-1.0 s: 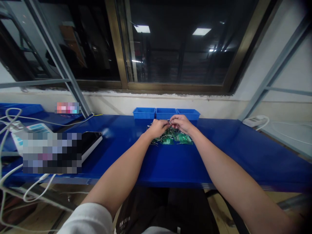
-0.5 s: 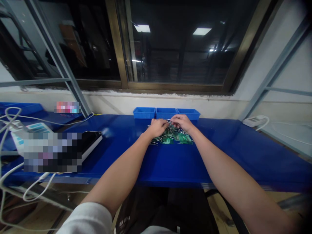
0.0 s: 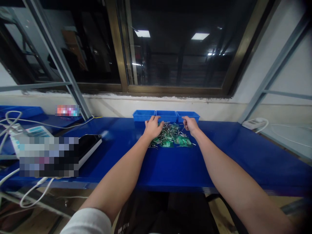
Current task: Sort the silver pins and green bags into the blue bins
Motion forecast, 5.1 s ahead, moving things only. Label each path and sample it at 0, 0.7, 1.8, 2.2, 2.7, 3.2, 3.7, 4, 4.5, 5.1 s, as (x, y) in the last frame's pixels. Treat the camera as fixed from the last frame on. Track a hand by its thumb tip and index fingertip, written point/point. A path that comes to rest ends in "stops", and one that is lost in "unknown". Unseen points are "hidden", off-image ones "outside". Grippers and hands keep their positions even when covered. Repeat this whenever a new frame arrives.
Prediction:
silver pin: hidden hidden hidden hidden (178, 132) (172, 124) (170, 123) (170, 123) hidden hidden
left hand: (163, 122)/(161, 118) (162, 125)/(162, 124) (163, 127)/(163, 126) (164, 128)/(163, 126) (164, 128)/(163, 126) (168, 127)/(168, 124) (169, 126)/(169, 128) (169, 127)/(168, 127) (164, 124)/(165, 124) (164, 126)/(165, 125)
right hand: (182, 117)/(184, 123) (179, 125)/(181, 125) (177, 133)/(179, 133) (179, 135)/(179, 133) (178, 134)/(179, 134) (173, 125)/(174, 126) (169, 124)/(172, 125) (172, 121)/(174, 125) (191, 110)/(183, 115) (177, 124)/(177, 122)

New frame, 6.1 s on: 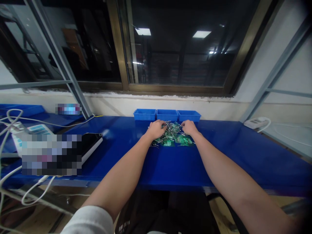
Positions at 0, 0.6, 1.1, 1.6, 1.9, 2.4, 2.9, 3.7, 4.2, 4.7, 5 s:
silver pin: hidden (182, 122) (171, 122) (170, 121) (176, 122) hidden hidden hidden hidden hidden hidden
small green bag: hidden hidden hidden hidden hidden hidden (175, 127) (175, 124) (168, 121) (168, 121) (165, 116)
left hand: (166, 127)/(166, 125) (166, 127)/(166, 125) (168, 126)/(168, 129) (168, 125)/(167, 128) (166, 122)/(166, 123) (164, 124)/(165, 125) (166, 126)/(165, 123) (169, 129)/(166, 126) (169, 125)/(164, 114) stops
right hand: (183, 128)/(180, 126) (182, 125)/(181, 121) (172, 121)/(171, 120) (172, 120)/(172, 124) (177, 119)/(177, 122) (186, 118)/(187, 110) (177, 128)/(176, 125) (177, 124)/(178, 124) (172, 121)/(174, 120) (173, 122)/(174, 122) (171, 120)/(171, 115)

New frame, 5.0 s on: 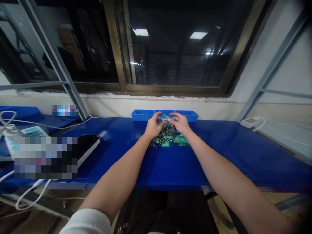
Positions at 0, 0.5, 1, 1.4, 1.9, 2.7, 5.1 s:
small green bag: (163, 117) (160, 123) (145, 113) hidden hidden hidden hidden
left hand: (165, 122)/(162, 113) (161, 118)/(160, 122) (148, 112)/(141, 110) (155, 120)/(153, 117) (167, 129)/(164, 126) (163, 127)/(163, 128) (162, 125)/(163, 125)
right hand: (168, 120)/(169, 115) (170, 119)/(171, 116) (168, 122)/(169, 120) (172, 124)/(172, 125) (168, 129)/(168, 130) (169, 127)/(169, 128) (184, 115)/(182, 119)

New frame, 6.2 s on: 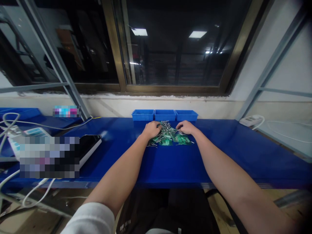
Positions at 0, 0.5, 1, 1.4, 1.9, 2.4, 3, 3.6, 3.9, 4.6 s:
silver pin: hidden hidden hidden (179, 128) (168, 122) (167, 123) (169, 114) hidden hidden hidden
left hand: (161, 126)/(161, 124) (162, 126)/(161, 125) (162, 126)/(161, 125) (162, 126)/(161, 125) (167, 127)/(168, 125) (167, 125)/(167, 125) (159, 120)/(160, 120) (159, 123)/(160, 122) (160, 126)/(162, 124) (160, 129)/(160, 125)
right hand: (180, 131)/(176, 129) (178, 132)/(177, 132) (178, 132)/(178, 132) (179, 130)/(179, 131) (169, 123)/(168, 125) (169, 122)/(169, 123) (174, 113)/(171, 116) (180, 112)/(172, 119) (169, 127)/(168, 127) (165, 130)/(164, 127)

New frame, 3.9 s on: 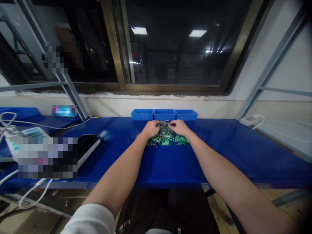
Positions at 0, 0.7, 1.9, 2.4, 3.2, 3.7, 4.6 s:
small green bag: hidden hidden (161, 125) (164, 123) (164, 123) (153, 116) (153, 119)
left hand: (159, 126)/(162, 123) (160, 129)/(160, 125) (160, 127)/(158, 124) (164, 124)/(164, 123) (161, 120)/(161, 120) (146, 112)/(148, 114) (150, 119)/(152, 118)
right hand: (169, 126)/(168, 126) (165, 130)/(163, 126) (164, 129)/(164, 129) (165, 124)/(164, 118) (167, 118)/(170, 125) (167, 121)/(169, 127) (167, 123)/(169, 129)

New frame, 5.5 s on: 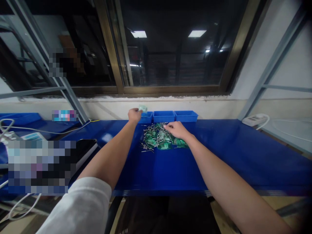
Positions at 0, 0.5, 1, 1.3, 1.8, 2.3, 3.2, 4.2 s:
small green bag: (143, 109) (142, 116) stops
left hand: (142, 111)/(139, 109) (146, 124)/(141, 115) (146, 126)/(148, 123) (149, 127)/(152, 127) (149, 127)/(151, 126) (158, 132)/(161, 130) (159, 126)/(160, 127) (155, 126)/(156, 125)
right hand: (164, 126)/(166, 131) (164, 127)/(166, 132) (165, 126)/(166, 130) (165, 126)/(166, 129) (166, 127)/(167, 129) (163, 132)/(162, 132) (163, 125)/(164, 125) unknown

